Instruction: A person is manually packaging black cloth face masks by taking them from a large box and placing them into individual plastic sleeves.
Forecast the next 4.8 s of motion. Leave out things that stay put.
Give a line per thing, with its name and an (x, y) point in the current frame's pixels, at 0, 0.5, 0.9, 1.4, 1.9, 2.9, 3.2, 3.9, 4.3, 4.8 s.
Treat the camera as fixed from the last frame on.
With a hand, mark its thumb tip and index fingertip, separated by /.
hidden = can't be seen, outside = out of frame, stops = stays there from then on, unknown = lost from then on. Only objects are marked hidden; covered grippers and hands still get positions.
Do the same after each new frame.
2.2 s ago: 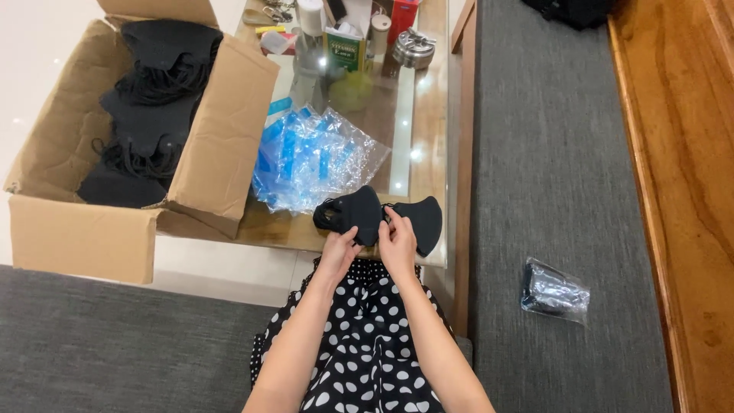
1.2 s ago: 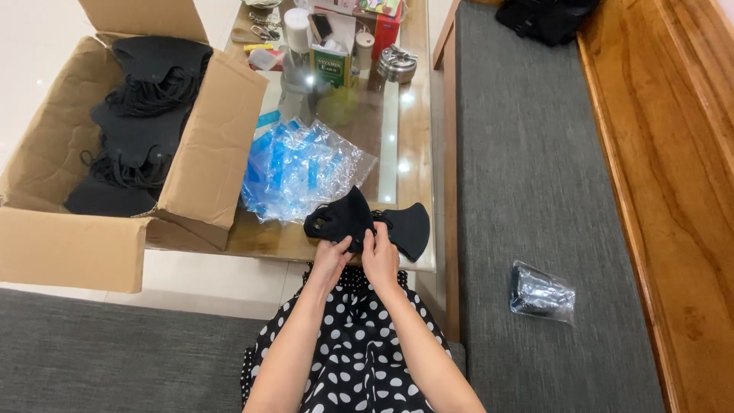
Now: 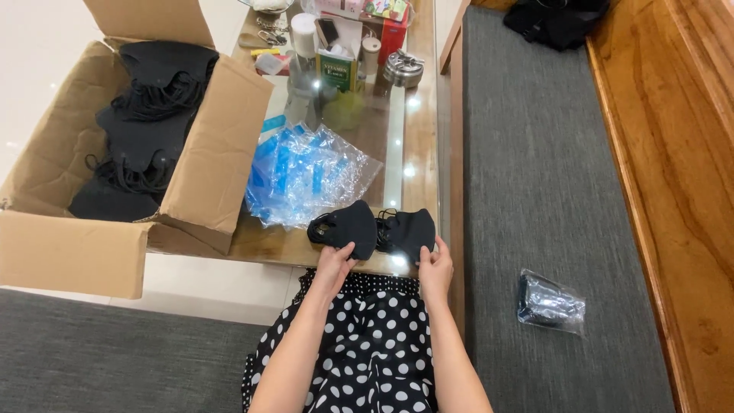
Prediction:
black cloth face mask: hidden hidden hidden hidden hidden (359, 229) (360, 226) (411, 231) stops
right hand: (425, 250)/(436, 239) (423, 253)/(430, 240) (423, 253)/(431, 240) (423, 253)/(430, 240) (409, 250)/(404, 241) (371, 250)/(373, 245) (382, 242)/(380, 238) (426, 246)/(435, 238) (424, 251)/(437, 239) (424, 252)/(431, 238)

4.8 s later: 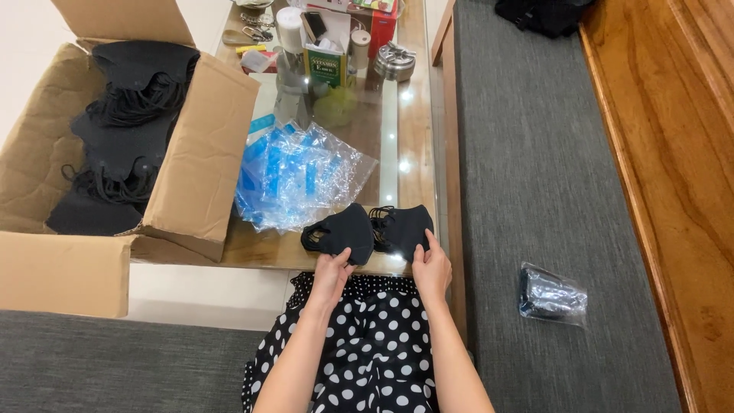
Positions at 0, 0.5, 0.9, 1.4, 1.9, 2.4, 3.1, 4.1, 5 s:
black cloth face mask: hidden hidden hidden (349, 228) (349, 227) (349, 228) (348, 226) (406, 227) (407, 229)
right hand: (422, 248)/(428, 233) (423, 247)/(430, 232) (377, 247)/(375, 232) (369, 248)/(377, 229) (362, 247)/(372, 231) (361, 240)/(371, 233) (367, 246)/(368, 242) (417, 250)/(433, 234) (411, 247)/(418, 231)

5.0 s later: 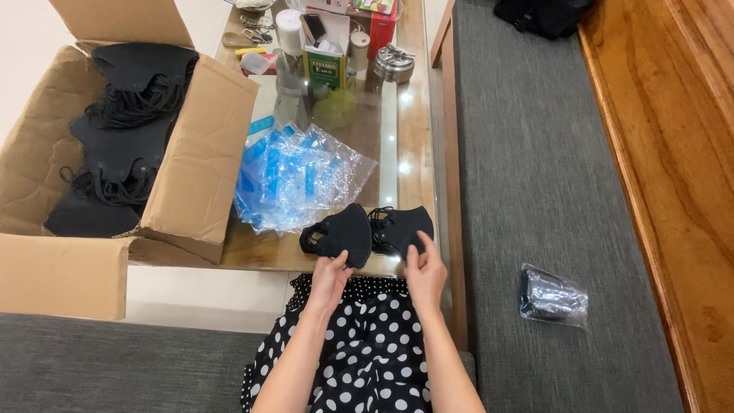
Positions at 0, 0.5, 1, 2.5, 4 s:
black cloth face mask: hidden (346, 231) (352, 231) (404, 230) (408, 234)
right hand: (412, 251)/(418, 234) (360, 254)/(371, 234) (356, 251)/(362, 245) (416, 251)/(425, 236) (355, 254)/(361, 248)

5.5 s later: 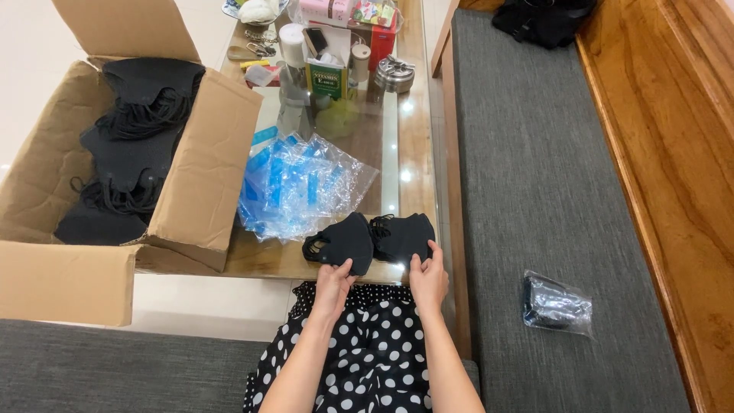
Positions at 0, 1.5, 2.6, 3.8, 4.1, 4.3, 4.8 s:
black cloth face mask: hidden hidden (354, 235) (406, 238) stops
left hand: (351, 259)/(340, 255) (348, 258)/(328, 272) (353, 256)/(345, 255) (349, 260)/(342, 255) (349, 255)/(338, 255) (350, 252)/(333, 254) (342, 253)/(340, 253)
right hand: (420, 258)/(431, 244) (390, 259)/(390, 249) (362, 258)/(364, 255) (420, 263)/(431, 249) stops

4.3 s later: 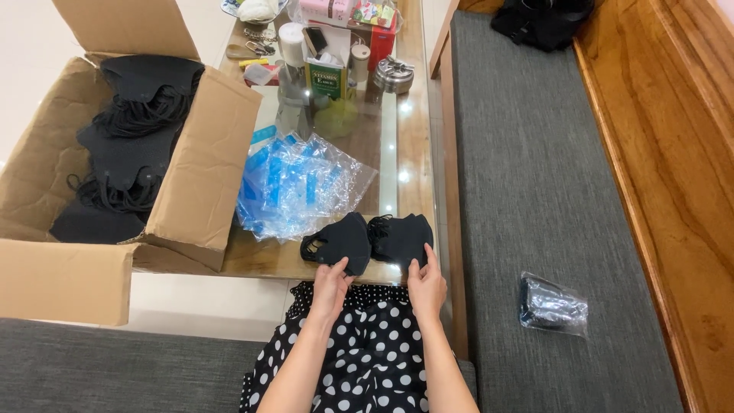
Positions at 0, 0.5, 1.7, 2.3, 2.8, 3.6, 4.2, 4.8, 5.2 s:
black cloth face mask: hidden hidden (344, 237) (345, 237) (346, 237) (349, 237) (352, 238) (370, 234) (407, 238)
right hand: (418, 264)/(426, 248) (418, 262)/(427, 247) (361, 266)/(365, 247) (363, 267)/(368, 246) (365, 266)/(370, 246) (364, 249)/(369, 231) (360, 258)/(365, 254) (392, 253)/(392, 245) (422, 254)/(431, 245)

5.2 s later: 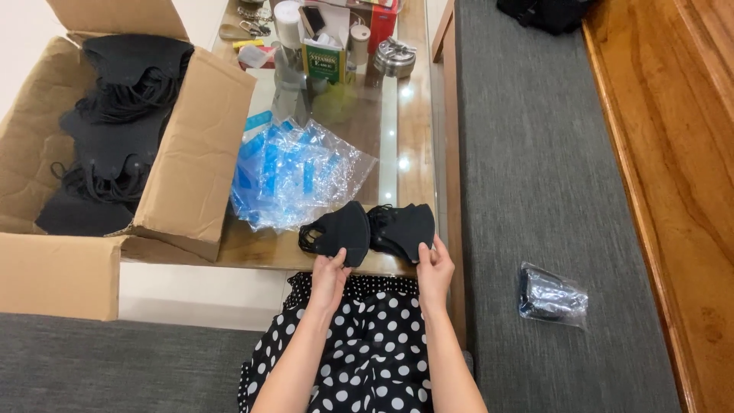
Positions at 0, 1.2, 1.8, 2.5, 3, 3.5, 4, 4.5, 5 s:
black cloth face mask: hidden hidden (345, 228) (352, 225) (361, 225) (405, 226) stops
right hand: (423, 246)/(432, 236) (415, 250)/(428, 234) (367, 246)/(373, 229) (357, 250)/(360, 247) (387, 247)/(384, 238) (422, 247)/(432, 239) (413, 246)/(422, 235) stops

